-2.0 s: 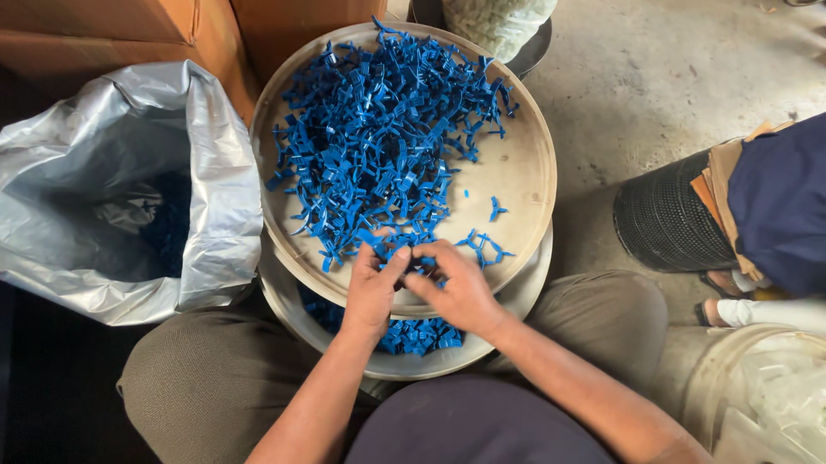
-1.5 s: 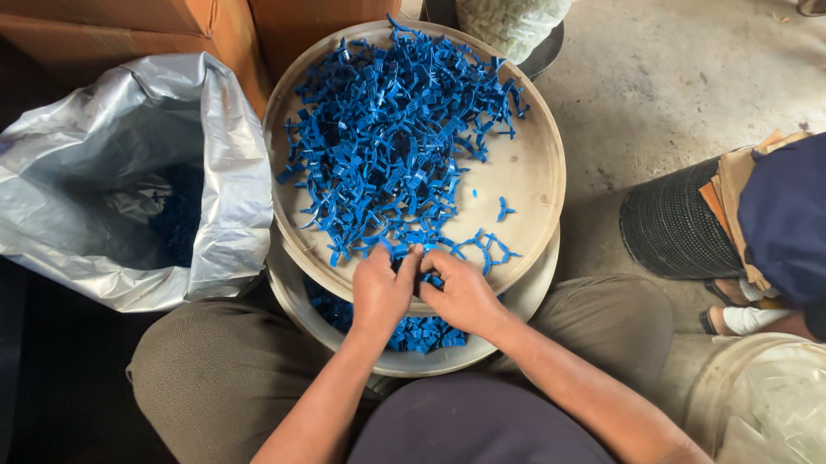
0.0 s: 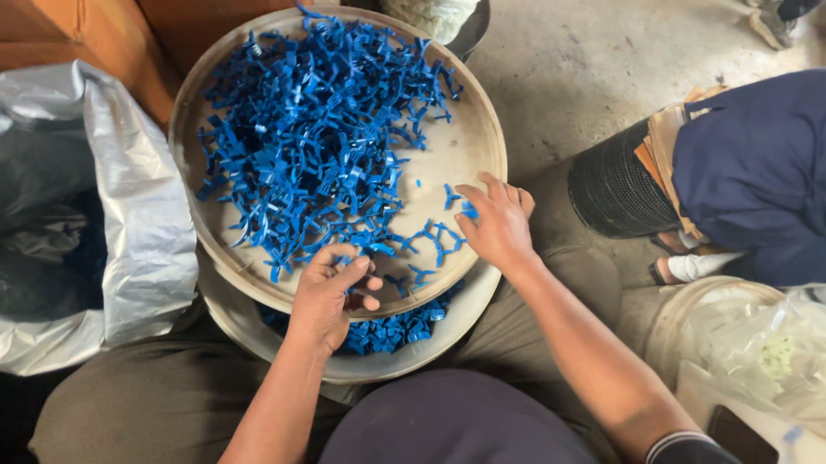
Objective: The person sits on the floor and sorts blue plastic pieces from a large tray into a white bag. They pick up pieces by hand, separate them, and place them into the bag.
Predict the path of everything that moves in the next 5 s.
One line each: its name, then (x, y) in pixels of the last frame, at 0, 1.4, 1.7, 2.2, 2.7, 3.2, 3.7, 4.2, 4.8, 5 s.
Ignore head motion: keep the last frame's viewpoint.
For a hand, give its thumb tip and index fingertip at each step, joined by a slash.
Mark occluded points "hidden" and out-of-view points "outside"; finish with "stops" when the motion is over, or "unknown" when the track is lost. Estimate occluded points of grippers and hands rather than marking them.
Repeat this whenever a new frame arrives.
handful of blue plastic pieces: (351, 277) (357, 281) (373, 273) (329, 269) (322, 269) (342, 285) (386, 284) (386, 281) (340, 274) (343, 276)
left hand: (363, 258)/(358, 256) (351, 255)/(362, 257) (396, 261)/(392, 271) (317, 239)/(324, 249) (300, 238)/(320, 248) (351, 251)/(338, 259) (411, 282)/(394, 284) (406, 282)/(392, 290) (340, 242)/(344, 242) (340, 240)/(345, 255)
right hand: (461, 212)/(463, 190) (428, 243)/(427, 235) (412, 265)/(406, 254) (435, 249)/(440, 237) (450, 232)/(453, 218) (399, 250)/(405, 238) (397, 261)/(405, 269) (400, 260)/(409, 270) (446, 225)/(443, 201) (402, 264)/(401, 247)

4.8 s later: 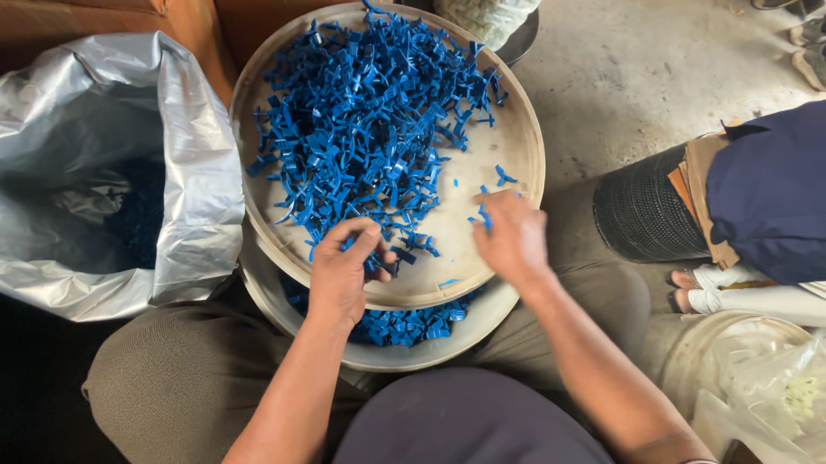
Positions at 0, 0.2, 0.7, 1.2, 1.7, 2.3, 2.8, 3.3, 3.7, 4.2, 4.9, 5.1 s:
handful of blue plastic pieces: (370, 262) (373, 264) (390, 273) (375, 263) (390, 280) (395, 272) (380, 283) (390, 276) (392, 278) (398, 275) (381, 273) (387, 280)
left hand: (374, 231)/(378, 231) (374, 228)/(378, 243) (414, 264)/(409, 275) (372, 237)/(375, 237) (404, 241)/(397, 261) (421, 268)/(408, 249) (383, 245)/(384, 255) (399, 248)/(397, 249) (401, 247)/(399, 251) (418, 262)/(420, 268) (380, 246)/(383, 244) (397, 249)/(391, 251)
right hand: (475, 225)/(474, 201) (429, 259)/(430, 242) (421, 281)/(426, 273) (426, 254)/(414, 238) (439, 246)/(444, 239) (441, 239)/(446, 234) (421, 220)/(424, 191) (437, 261)/(432, 244) (442, 261)/(434, 243) (432, 285)/(434, 270) (427, 242)/(420, 234) (432, 240)/(428, 232)

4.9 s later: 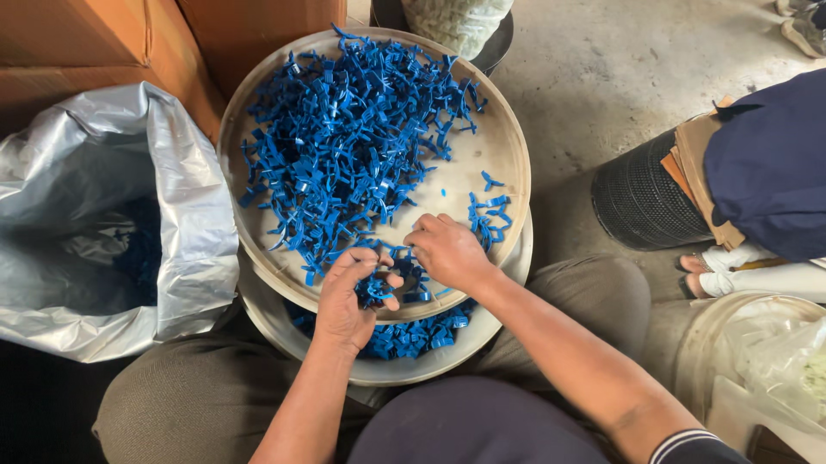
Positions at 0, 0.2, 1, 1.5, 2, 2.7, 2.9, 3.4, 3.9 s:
handful of blue plastic pieces: (373, 287) (379, 294) (388, 292) (392, 280) (398, 288) (404, 309) (403, 309) (402, 304) (398, 296)
left hand: (369, 261)/(373, 259) (387, 262)/(381, 265) (396, 260)/(395, 265) (424, 283)/(404, 268) (424, 293)/(410, 294) (428, 287)/(414, 305) (423, 282)/(420, 297) (414, 271)/(412, 287) (404, 260)/(404, 276)
right hand: (418, 252)/(410, 245) (423, 249)/(418, 242) (441, 276)/(434, 260) (426, 281)/(430, 265) (436, 291)/(428, 275) (431, 281)/(427, 274) (436, 278)/(432, 273) (445, 248)/(438, 249) (425, 273)/(423, 277)

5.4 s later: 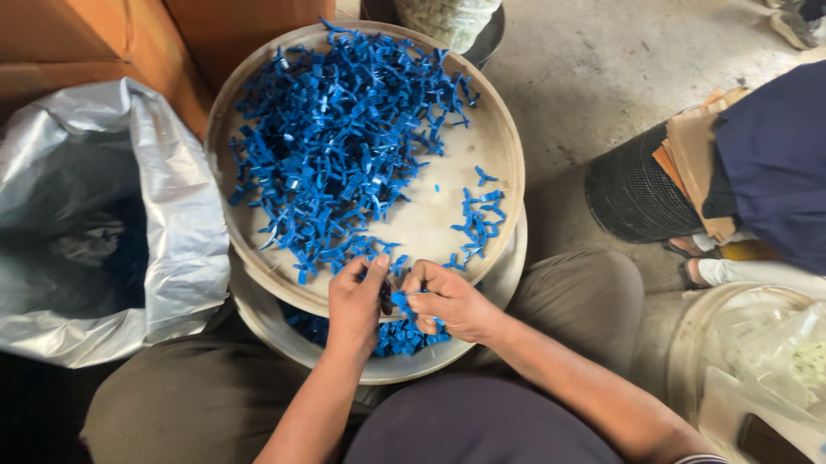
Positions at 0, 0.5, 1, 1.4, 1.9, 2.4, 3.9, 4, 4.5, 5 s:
handful of blue plastic pieces: (385, 294) (367, 282) (388, 289) (414, 291) (419, 297) (359, 278) (367, 281) (371, 283) (393, 278) (401, 308)
left hand: (383, 255)/(386, 270) (344, 256)/(367, 271) (388, 258)/(393, 260) (440, 283)/(437, 294) (424, 275)/(425, 292) (347, 253)/(355, 258) (364, 248)/(367, 253) (372, 249)/(373, 255) (422, 270)/(411, 273) (418, 274)/(414, 282)
right hand: (412, 297)/(416, 293) (487, 228)/(495, 233) (468, 247)/(458, 236) (440, 253)/(433, 244) (446, 256)/(439, 239) (467, 236)/(463, 218) (403, 269)/(406, 255) (403, 265)/(402, 245) (400, 248)/(410, 240) (455, 210)/(462, 204)

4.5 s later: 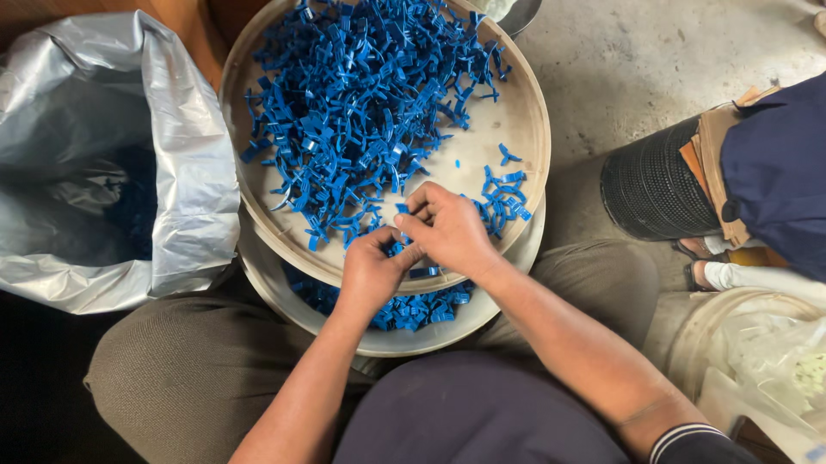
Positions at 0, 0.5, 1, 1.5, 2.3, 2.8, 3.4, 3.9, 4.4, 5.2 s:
handful of blue plastic pieces: (394, 251) (401, 281) (96, 183) hidden hidden hidden hidden hidden hidden hidden
small bunch of blue plastic pieces: hidden hidden hidden hidden hidden hidden (360, 244) (369, 244) (381, 241) (385, 240)
left hand: (424, 244)/(412, 248) (420, 247)/(416, 256) (76, 139)/(49, 140) (255, 199)/(238, 192) (399, 249)/(383, 245) (375, 235)/(371, 228) (366, 223)/(362, 229) (381, 219)/(388, 220) (407, 246)/(401, 228) (413, 239)/(393, 248)
right hand: (402, 221)/(413, 213) (460, 186)/(468, 180) (476, 238)/(465, 227) (386, 272)/(376, 246) (422, 258)/(428, 253) (410, 270)/(426, 270) (410, 233)/(414, 229) (417, 217)/(417, 221) (409, 224)/(407, 226) (412, 232)/(406, 218)

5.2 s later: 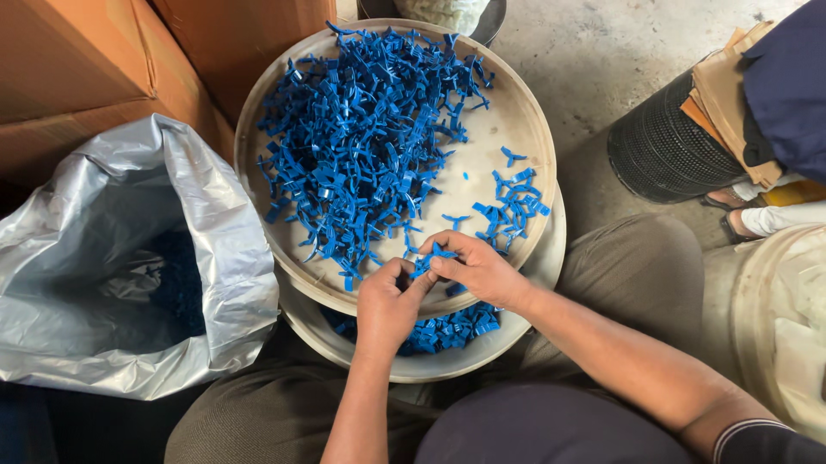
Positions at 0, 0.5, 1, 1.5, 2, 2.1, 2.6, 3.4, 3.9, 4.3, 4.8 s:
small bunch of blue plastic pieces: (405, 278) (376, 278) (378, 282) (375, 286) (373, 290) (370, 288) (383, 292) (396, 280) (404, 272) (388, 289) (360, 287)
blue three-pronged plastic piece: (434, 259) (459, 236) hidden hidden hidden hidden hidden hidden hidden hidden hidden
left hand: (433, 271)/(415, 284) (371, 262)/(376, 267) (375, 258)/(379, 258) (395, 260)/(396, 285) (361, 259)/(366, 268) (360, 254)/(368, 256) (387, 256)/(391, 259) (391, 258)/(388, 266) (419, 277)/(412, 279) (391, 263)/(397, 260) (357, 256)/(349, 252)
right hand: (430, 265)/(421, 251) (467, 249)/(451, 226) (417, 276)/(415, 264) (416, 285)/(411, 278) (416, 229)/(424, 201) (407, 226)/(416, 195) (445, 246)/(446, 232) (417, 279)/(418, 269) (432, 250)/(425, 248) (449, 222)/(450, 222) (420, 275)/(408, 262)

